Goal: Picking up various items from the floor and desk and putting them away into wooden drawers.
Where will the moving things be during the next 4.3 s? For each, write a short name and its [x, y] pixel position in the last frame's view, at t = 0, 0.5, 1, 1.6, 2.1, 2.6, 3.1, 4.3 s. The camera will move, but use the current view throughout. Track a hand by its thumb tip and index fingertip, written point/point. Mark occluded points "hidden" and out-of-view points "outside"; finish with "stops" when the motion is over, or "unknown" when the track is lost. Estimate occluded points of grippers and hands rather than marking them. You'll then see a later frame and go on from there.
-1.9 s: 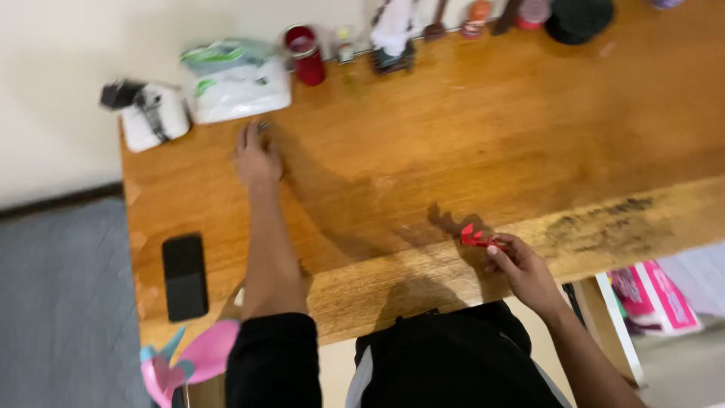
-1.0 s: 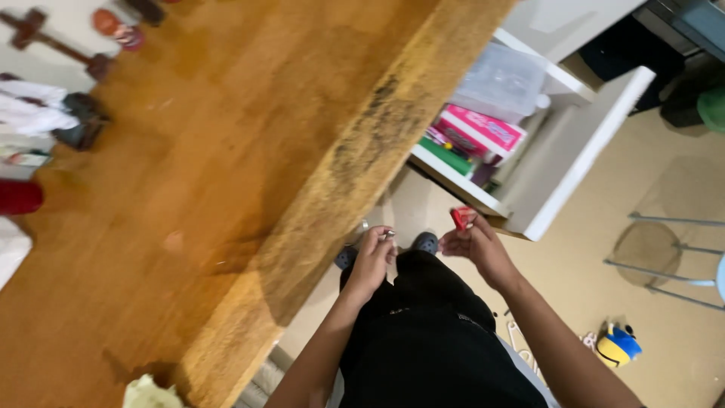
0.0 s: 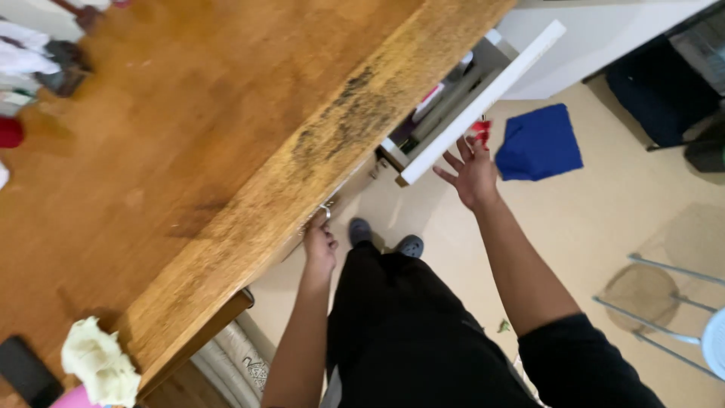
small red toy: [480, 130] [453, 95] [507, 55] [496, 62] hidden hidden hidden hidden
wooden drawer with paper towel box: [467, 104] [447, 95] [463, 57] [468, 60] [457, 129] [474, 134] [485, 123] [481, 134]
purple spray can: hidden hidden hidden hidden hidden outside [457, 59] [443, 142]
left hand: [322, 214]/[322, 219] [359, 218]/[344, 212] [410, 185]/[392, 180] [366, 39]/[352, 37] unknown
right hand: [479, 140]/[465, 136] [450, 105]/[436, 104] [514, 61]/[497, 69] [491, 67]/[480, 74] [503, 126]/[485, 135] [513, 132]/[496, 141] [516, 140]/[501, 145] [534, 146]/[520, 156]

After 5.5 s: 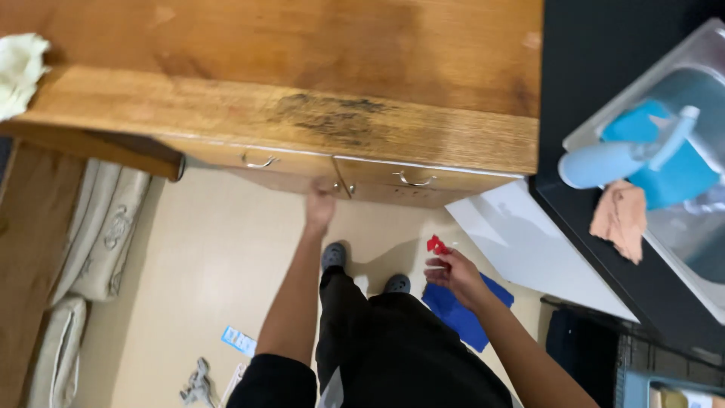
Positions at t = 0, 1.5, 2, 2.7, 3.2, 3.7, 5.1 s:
small red toy: [435, 245] [336, 207] [296, 195] [312, 188] [317, 199] [314, 194] hidden
wooden drawer with chipped white edge: [255, 159] [259, 192] [249, 189] [237, 173] [240, 171] [231, 161] [243, 180]
pink cloth: hidden [261, 162] [261, 162] [290, 140] [289, 126] hidden [308, 131]
left hand: [336, 189]/[327, 178] [281, 248]/[271, 240] [255, 183]/[253, 192] [254, 182]/[245, 190] [257, 182]/[247, 190] [252, 176]/[241, 182] [273, 193]/[258, 177]
right hand: [445, 255]/[436, 253] [296, 205]/[303, 193] [267, 169]/[259, 179] [288, 147]/[311, 137] [257, 155]/[256, 132] [299, 114]/[310, 103] [287, 187]/[287, 191]

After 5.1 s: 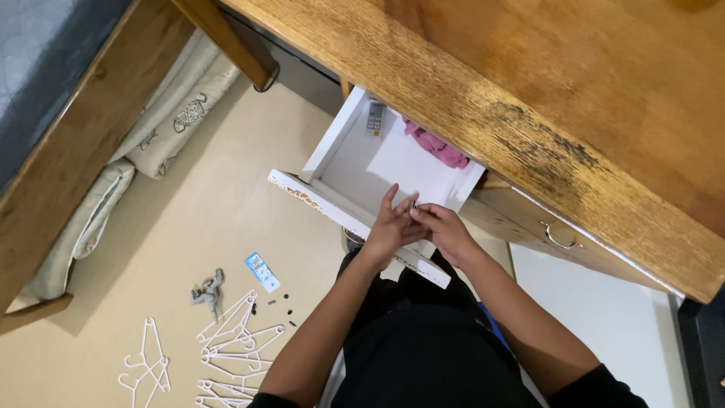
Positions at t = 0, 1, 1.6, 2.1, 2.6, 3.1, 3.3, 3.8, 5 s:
small red toy: hidden hidden [420, 233] [409, 219] [409, 219] [409, 219] [409, 219] [409, 219] hidden
small dark metal piece: [413, 205] [345, 183] [345, 183] [345, 183] [345, 183] hidden hidden hidden hidden
wooden drawer with chipped white edge: [379, 181] [373, 207] [399, 196] [415, 184] [409, 192] [403, 214] [397, 213] [396, 196] [430, 193]
left hand: [406, 214]/[394, 185] [373, 251]/[369, 249] [393, 241]/[367, 220] [460, 260]/[407, 253] [438, 263]/[398, 253] [437, 296]/[409, 278] [440, 296]/[419, 278] [450, 285]/[432, 268] [468, 273]/[440, 263]
right hand: [417, 210]/[411, 212] [398, 217]/[406, 216] [437, 257]/[430, 250] [530, 275]/[517, 264] [461, 317]/[443, 306] [410, 333]/[392, 309] [409, 335]/[392, 309] [419, 336]/[405, 326] [412, 302]/[409, 283]

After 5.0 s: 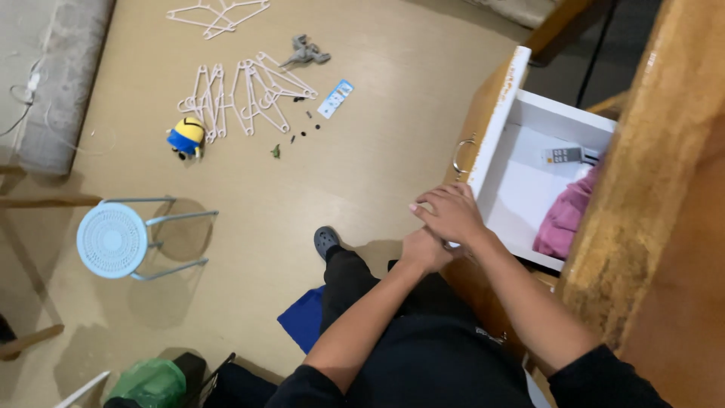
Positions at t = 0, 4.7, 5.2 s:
small green toy dinosaur: [275, 152] [252, 105] [219, 187]
bunch of small black and metal parts: [306, 125] [271, 91] [228, 148]
left hand: [461, 247]/[450, 223] [209, 71]/[216, 82] [167, 133]/[183, 135]
right hand: [412, 207]/[419, 202] [263, 73]/[259, 82] [229, 140]/[221, 148]

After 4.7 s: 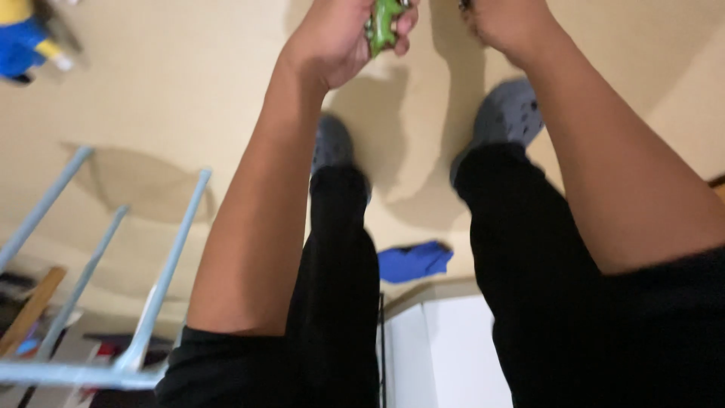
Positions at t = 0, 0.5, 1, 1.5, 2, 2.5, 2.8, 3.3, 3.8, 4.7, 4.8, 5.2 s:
small green toy dinosaur: [385, 25] [382, 274] outside outside outside outside outside outside hidden hidden hidden hidden
bunch of small black and metal parts: [466, 6] hidden hidden hidden outside outside outside outside stops
left hand: outside/[405, 4] [384, 226]/[416, 220] [619, 380]/[638, 386] outside outside outside outside outside outside [555, 289]/[542, 262] [550, 278]/[530, 239] [409, 140]/[379, 94]
right hand: outside [509, 211]/[486, 232] outside/[621, 399] outside outside outside outside outside outside [551, 299]/[526, 263] [557, 273]/[534, 238] [441, 111]/[429, 77]

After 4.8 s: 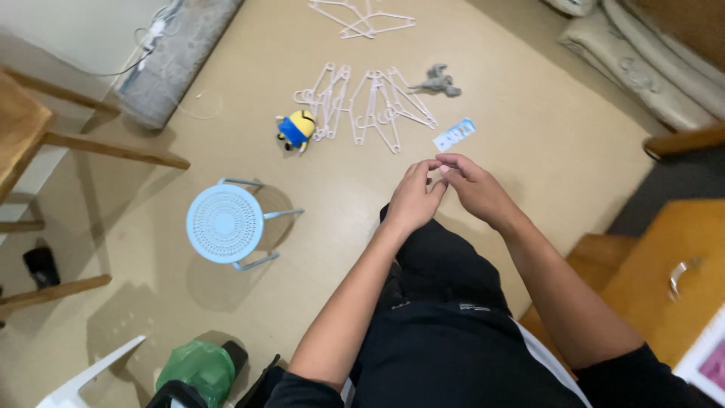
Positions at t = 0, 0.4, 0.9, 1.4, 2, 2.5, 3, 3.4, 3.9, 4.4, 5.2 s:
wooden drawer with chipped white edge: [685, 283] [685, 283] [685, 283] [685, 283] [685, 283] [685, 283] [685, 283] [685, 283] [685, 283] outside outside
gray toy dinosaur: [438, 82] [438, 82] [438, 82] [438, 82] [334, 39] [407, 68] [463, 193] [512, 352] [663, 378] outside [684, 224]
left hand: [444, 181]/[436, 165] [375, 90]/[364, 70] [333, 37]/[338, 29] [337, 68]/[335, 57] [330, 52]/[324, 51] [379, 48]/[379, 43] [457, 197]/[499, 125] [563, 369]/[559, 338] outside outside outside
right hand: [445, 170]/[437, 160] [390, 71]/[388, 65] [380, 37]/[382, 41] [369, 105]/[368, 109] [366, 90]/[363, 96] [389, 43]/[410, 50] [455, 204]/[479, 200] [511, 382]/[553, 378] outside/[655, 397] outside [657, 241]/[669, 244]

